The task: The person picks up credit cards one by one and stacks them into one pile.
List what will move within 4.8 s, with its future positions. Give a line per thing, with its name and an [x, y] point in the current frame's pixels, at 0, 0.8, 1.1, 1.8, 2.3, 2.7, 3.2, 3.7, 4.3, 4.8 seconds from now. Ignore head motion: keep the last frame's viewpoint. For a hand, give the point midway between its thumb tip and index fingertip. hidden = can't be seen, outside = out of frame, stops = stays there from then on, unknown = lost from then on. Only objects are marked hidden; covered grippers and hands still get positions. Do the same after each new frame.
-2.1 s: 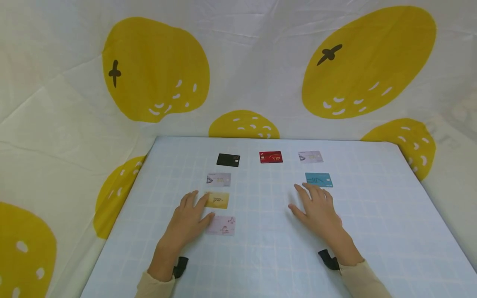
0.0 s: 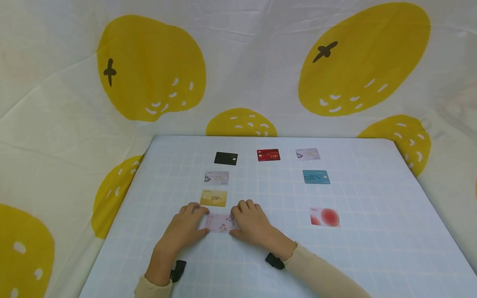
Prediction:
pink floral card: [219, 223] [219, 223] [219, 224] [221, 221] [231, 210] [244, 199] [261, 182] [267, 175] [267, 179] [268, 180]
left hand: [207, 224] [207, 226] [206, 226] [207, 218] [217, 208] [230, 197] [248, 179] [256, 172] stops
right hand: [230, 226] [229, 226] [230, 225] [232, 219] [242, 207] [255, 195] [274, 178] [281, 171] [280, 176] [280, 178]

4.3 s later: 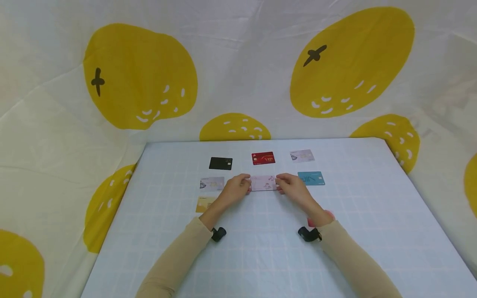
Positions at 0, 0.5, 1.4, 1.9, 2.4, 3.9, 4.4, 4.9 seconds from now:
left hand: [250, 179] [251, 180] [227, 188] [206, 195] [194, 199] [197, 205] stops
right hand: [276, 179] [276, 181] [269, 186] [259, 190] [240, 194] [219, 207] stops

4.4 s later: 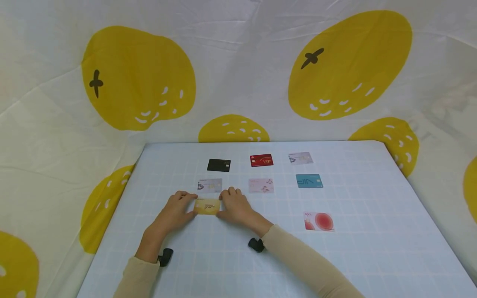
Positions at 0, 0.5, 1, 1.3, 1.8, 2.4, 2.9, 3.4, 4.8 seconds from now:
gold card: [207, 207] [207, 207] [207, 207] [206, 207] [206, 207] [212, 203] [223, 197] [238, 195] [262, 183]
left hand: [195, 207] [195, 206] [194, 207] [193, 208] [193, 207] [197, 200] [209, 196] [225, 193] [247, 181]
right hand: [217, 209] [216, 208] [216, 208] [216, 206] [216, 203] [222, 197] [234, 193] [250, 191] [273, 177]

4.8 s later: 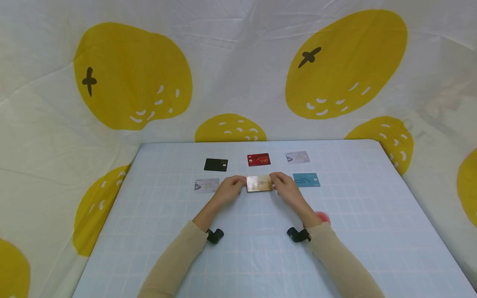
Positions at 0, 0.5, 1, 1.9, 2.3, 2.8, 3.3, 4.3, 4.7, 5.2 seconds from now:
left hand: [245, 181] [246, 181] [246, 181] [223, 179] [201, 180] [194, 182] stops
right hand: [270, 176] [270, 179] [269, 179] [256, 176] [237, 175] [223, 176] [216, 182] stops

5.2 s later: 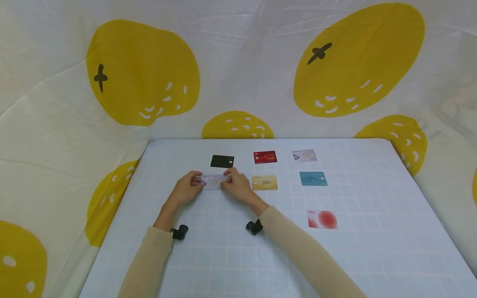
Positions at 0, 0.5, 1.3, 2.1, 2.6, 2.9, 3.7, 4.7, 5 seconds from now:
pale lavender card with diamond print: [213, 182] [215, 182] [234, 179] [259, 180] [264, 181] stops
left hand: [199, 180] [200, 180] [218, 176] [244, 175] [250, 175] [251, 175] [252, 177] [240, 171] [224, 163]
right hand: [221, 179] [225, 177] [246, 174] [271, 174] [276, 175] [276, 177] [275, 178] [271, 172] [258, 163]

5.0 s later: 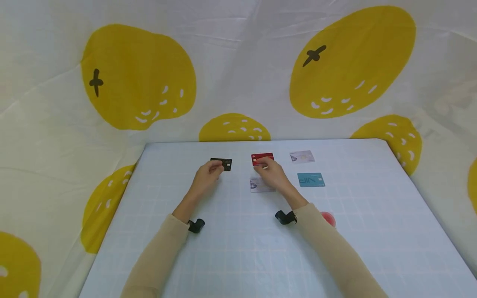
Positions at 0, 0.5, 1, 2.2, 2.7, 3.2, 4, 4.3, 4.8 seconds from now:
black card: [221, 164] [221, 164] [220, 164] [220, 163] [220, 163] [222, 164] [245, 169] [255, 174] [262, 182]
left hand: [221, 166] [211, 159] [210, 162] [209, 163] [207, 162] [208, 161] [230, 167] [239, 172] [247, 179]
right hand: [255, 165] [235, 159] [230, 162] [229, 163] [230, 161] [233, 160] [258, 164] [267, 170] [273, 177]

